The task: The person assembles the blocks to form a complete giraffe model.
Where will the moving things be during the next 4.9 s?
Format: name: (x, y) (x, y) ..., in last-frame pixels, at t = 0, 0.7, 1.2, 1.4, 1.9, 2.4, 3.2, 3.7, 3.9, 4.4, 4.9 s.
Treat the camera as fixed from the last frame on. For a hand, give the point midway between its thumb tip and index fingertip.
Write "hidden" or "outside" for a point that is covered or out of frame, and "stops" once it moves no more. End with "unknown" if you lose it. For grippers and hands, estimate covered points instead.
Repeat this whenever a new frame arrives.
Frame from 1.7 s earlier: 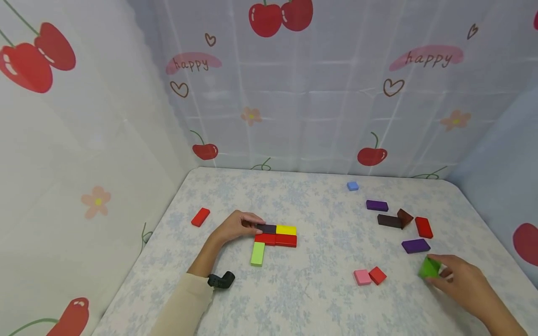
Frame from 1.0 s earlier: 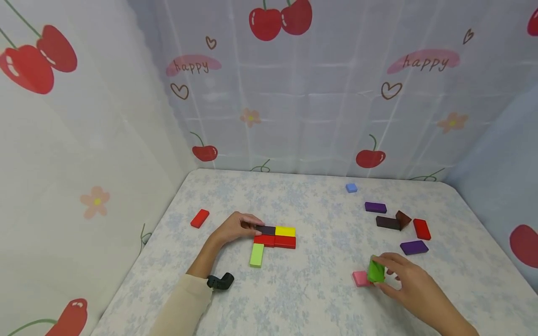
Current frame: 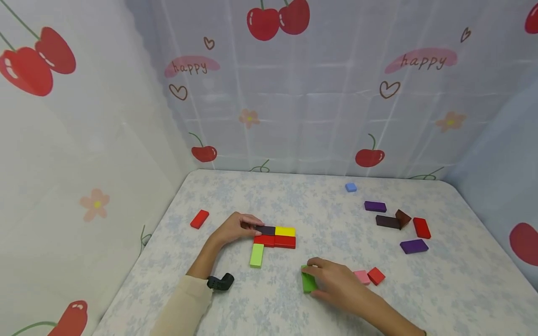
green rectangular block: (308, 280) (299, 275) (291, 263) (290, 261) stops
right hand: (308, 284) (305, 282) (295, 268) (294, 267) (294, 265) (293, 265) (312, 265) (352, 260) (371, 264) (379, 280) (381, 274)

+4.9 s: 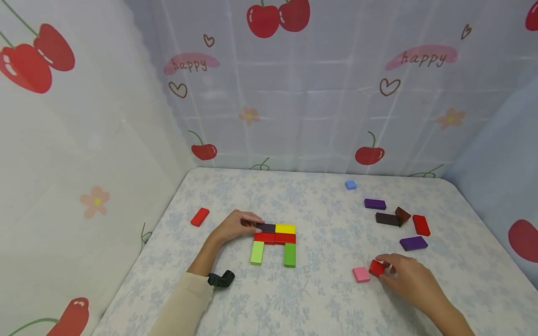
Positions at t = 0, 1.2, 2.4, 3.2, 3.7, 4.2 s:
small red square block: (377, 268) (299, 284) (271, 291) (256, 275) (253, 270) (253, 269)
right hand: (380, 271) (301, 288) (275, 299) (260, 284) (259, 279) (258, 277)

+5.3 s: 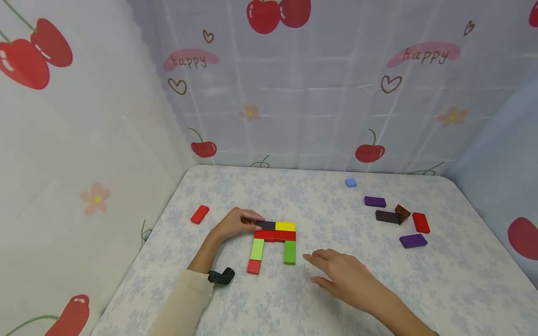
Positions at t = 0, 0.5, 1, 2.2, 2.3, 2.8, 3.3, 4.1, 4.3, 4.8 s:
small pink square block: (361, 271) (361, 271) (362, 272) (318, 283) (312, 286) (302, 285) (300, 284) (290, 270) stops
right hand: (310, 270) (353, 271) (363, 280) (321, 287) (315, 290) (305, 290) (304, 289) (297, 280) stops

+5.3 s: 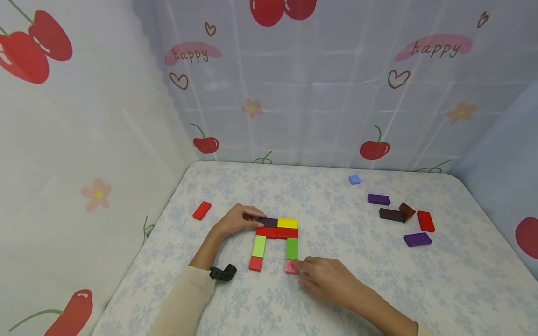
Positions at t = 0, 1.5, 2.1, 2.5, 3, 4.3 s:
purple rectangular block: (418, 240) (418, 240) (419, 241) (418, 240) (409, 239) (326, 228)
right hand: (298, 274) (421, 244) (422, 246) (420, 245) (412, 243) (329, 231)

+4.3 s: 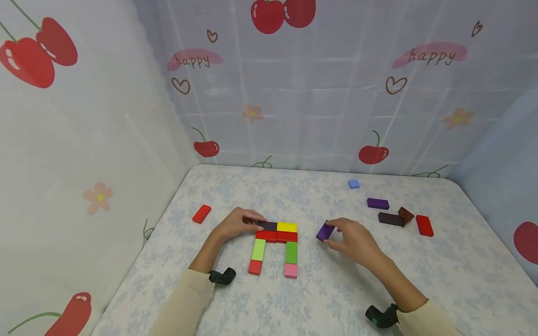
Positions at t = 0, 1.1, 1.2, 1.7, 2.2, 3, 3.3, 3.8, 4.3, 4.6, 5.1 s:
purple rectangular block: (325, 231) (311, 229) (311, 229) (309, 228) stops
right hand: (328, 234) (314, 231) (315, 231) (313, 230) (309, 229) (309, 230) (309, 230) (324, 218) (363, 207) (380, 213) (390, 223)

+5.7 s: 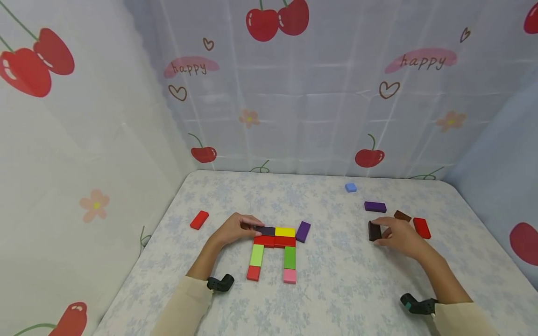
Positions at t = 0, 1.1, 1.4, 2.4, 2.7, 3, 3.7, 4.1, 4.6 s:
dark brown rectangular block: (375, 231) (340, 223) (333, 220) (323, 215) (317, 215) (313, 215) stops
right hand: (375, 233) (341, 224) (334, 221) (327, 211) (321, 210) (318, 210) (314, 212) (314, 212) (317, 206)

